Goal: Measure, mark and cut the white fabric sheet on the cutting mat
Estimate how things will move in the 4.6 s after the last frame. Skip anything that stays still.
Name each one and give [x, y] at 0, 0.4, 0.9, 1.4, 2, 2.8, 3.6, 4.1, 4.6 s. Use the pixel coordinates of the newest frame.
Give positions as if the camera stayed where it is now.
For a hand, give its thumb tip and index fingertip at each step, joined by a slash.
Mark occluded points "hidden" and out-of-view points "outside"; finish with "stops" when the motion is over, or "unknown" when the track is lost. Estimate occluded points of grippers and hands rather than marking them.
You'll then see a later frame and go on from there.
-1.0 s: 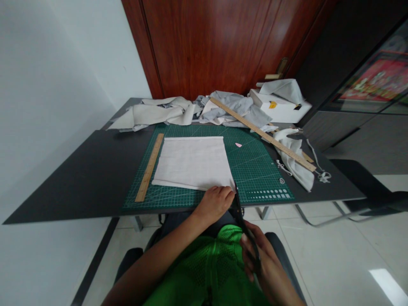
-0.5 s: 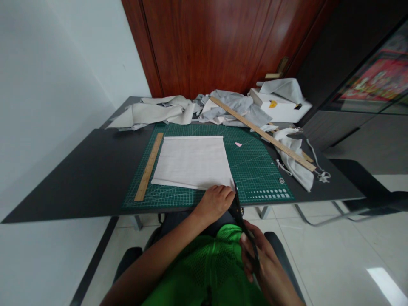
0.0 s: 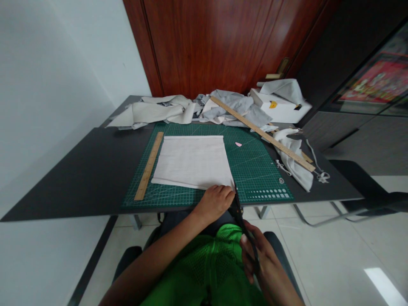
black scissors: [243, 224] [243, 225] [243, 225] [245, 224] [242, 215] [241, 217] [241, 216] [242, 210] [241, 210]
right hand: [242, 234]/[241, 223] [242, 235]/[241, 223] [242, 236]/[241, 223] [249, 233]/[244, 226] [242, 222]/[240, 216] [241, 225]/[240, 216] [241, 225]/[241, 216] [241, 216]/[241, 212] [239, 217]/[240, 210]

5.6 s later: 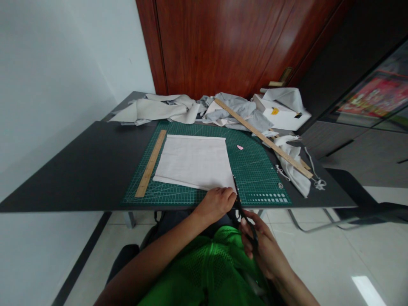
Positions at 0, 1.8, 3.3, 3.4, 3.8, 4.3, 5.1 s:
white fabric sheet: [194, 162] [196, 163] [197, 167] [197, 167] [198, 164] [201, 170] [206, 176]
black scissors: [242, 214] [269, 180] [259, 159] [262, 161] stops
left hand: [230, 199]/[231, 200] [228, 198]/[231, 201] [234, 210]/[225, 209] [233, 210]/[225, 210] [214, 211]/[212, 211] [184, 169]/[173, 171] [200, 178]/[193, 161]
right hand: [242, 218]/[240, 213] [263, 189]/[267, 184] [260, 172]/[259, 169] [256, 168]/[255, 166] [221, 170]/[217, 165] [204, 186]/[197, 185] [239, 182]/[235, 173]

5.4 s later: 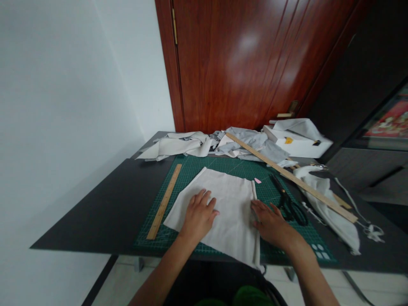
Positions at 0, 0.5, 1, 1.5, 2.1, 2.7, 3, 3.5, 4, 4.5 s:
white fabric sheet: [222, 211] [219, 208] [218, 211] [230, 232] [231, 233] [230, 231] [231, 229] [229, 230] [223, 212] [222, 215]
left hand: [217, 213]/[216, 202] [216, 211]/[210, 205] [220, 224]/[211, 197] [231, 275]/[229, 226] [226, 220]/[222, 205] [220, 212]/[214, 203] [222, 217]/[213, 196] [221, 212]/[211, 192] [215, 186]/[206, 173] [213, 184]/[205, 174]
right hand: [258, 222]/[250, 208] [244, 232]/[247, 231] [227, 243]/[224, 246] [240, 216]/[232, 215] [248, 202]/[245, 193] [250, 204]/[248, 206] [247, 211]/[246, 198] [241, 208]/[243, 194] [231, 184]/[234, 175] [280, 174]/[281, 169]

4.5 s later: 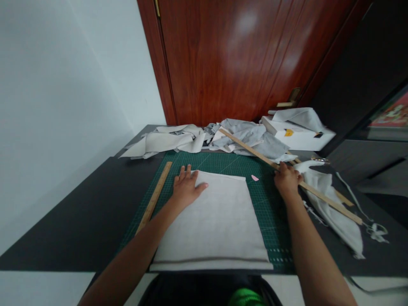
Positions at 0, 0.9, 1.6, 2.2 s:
long wooden ruler: [285, 172] [269, 210] [268, 224] [261, 247]
short wooden ruler: [154, 199] [154, 199] [137, 191] [136, 197]
left hand: [206, 184]/[198, 172] [203, 222]/[210, 194] [138, 202]/[141, 202] [154, 211]/[145, 217]
right hand: [278, 171]/[280, 165] [275, 211]/[268, 205] [268, 227]/[267, 229] [269, 239]/[262, 240]

